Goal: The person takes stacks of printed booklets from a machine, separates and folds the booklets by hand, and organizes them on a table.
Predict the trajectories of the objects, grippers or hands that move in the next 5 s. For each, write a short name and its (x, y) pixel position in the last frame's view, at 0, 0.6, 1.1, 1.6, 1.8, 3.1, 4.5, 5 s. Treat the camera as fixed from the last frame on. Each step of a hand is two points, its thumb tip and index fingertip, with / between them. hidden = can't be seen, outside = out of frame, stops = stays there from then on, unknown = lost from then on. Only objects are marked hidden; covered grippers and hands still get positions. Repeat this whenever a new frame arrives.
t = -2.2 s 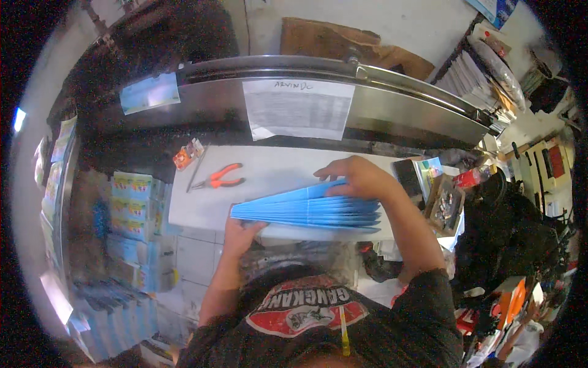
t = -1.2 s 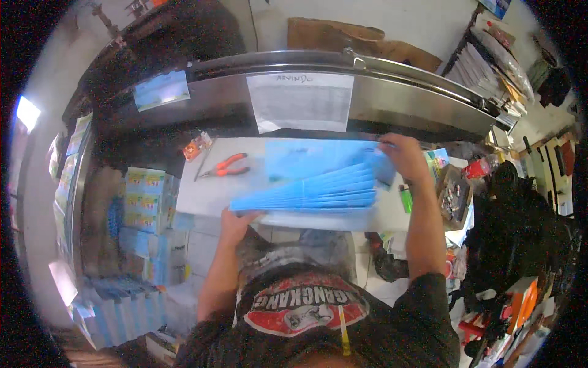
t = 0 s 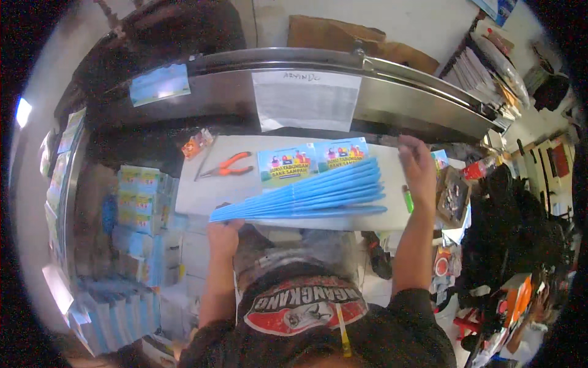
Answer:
stack of blue booklets: (303, 199) (307, 199) (310, 199) (306, 204) (251, 231) (254, 243) (327, 203) (329, 205)
blue printed booklet: hidden hidden (386, 188) (460, 160) (318, 158) (360, 163) stops
left hand: (241, 216)/(237, 210) (255, 217)/(252, 208) (258, 216)/(254, 206) (253, 222)/(251, 211) (196, 249)/(193, 244) (218, 268)/(212, 262) (290, 196)/(280, 188) (284, 202)/(277, 190)
right hand: (402, 147)/(402, 141) (353, 195)/(351, 189) (398, 186)/(397, 180) (474, 164)/(483, 147) (301, 166)/(311, 142) (366, 145)/(361, 128) (337, 233)/(343, 199) (374, 78)/(366, 66)

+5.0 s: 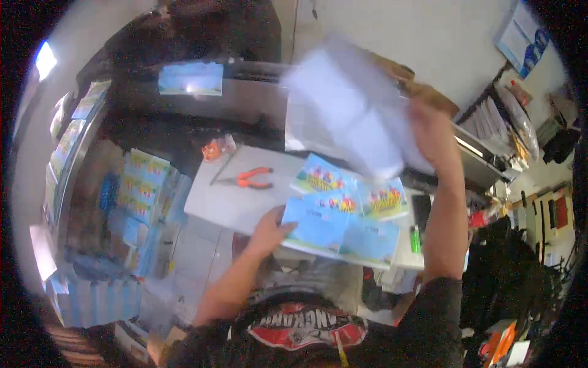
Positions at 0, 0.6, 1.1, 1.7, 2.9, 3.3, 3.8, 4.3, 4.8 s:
blue printed booklet: (354, 109) (345, 96) stops
blue printed booklet: hidden hidden (337, 228) (353, 209) (441, 139) (353, 206) (452, 107) (437, 134) hidden
left hand: (297, 223)/(290, 209) (295, 225)/(291, 209) (310, 253)/(295, 223) (331, 273)/(333, 252) (314, 262)/(316, 238) (321, 262)/(318, 241) (279, 223)/(267, 201) (282, 212)/(271, 192) (284, 213)/(273, 197)
right hand: (409, 123)/(404, 110) (321, 172)/(320, 148) (350, 257)/(343, 245) (374, 193)/(369, 179) (367, 218)/(359, 209) (371, 191)/(368, 182) (477, 149)/(475, 133) (351, 268)/(352, 236) (366, 251)/(360, 238)

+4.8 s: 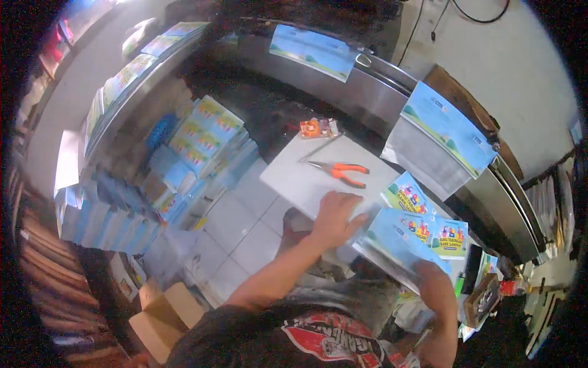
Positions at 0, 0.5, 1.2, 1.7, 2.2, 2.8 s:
blue printed booklet: (448, 128) (448, 128) (448, 128) (432, 121) (495, 138) (414, 241)
left hand: (362, 218)/(357, 199) (361, 220)/(356, 202) (378, 191)/(375, 172) (401, 79)/(384, 66) (436, 76)/(425, 56) (379, 217)/(375, 199)
right hand: (418, 280)/(417, 266) (407, 287)/(412, 265) (390, 284)/(398, 274) (352, 290)/(354, 287) (362, 301)/(368, 289) (446, 253)/(460, 241)

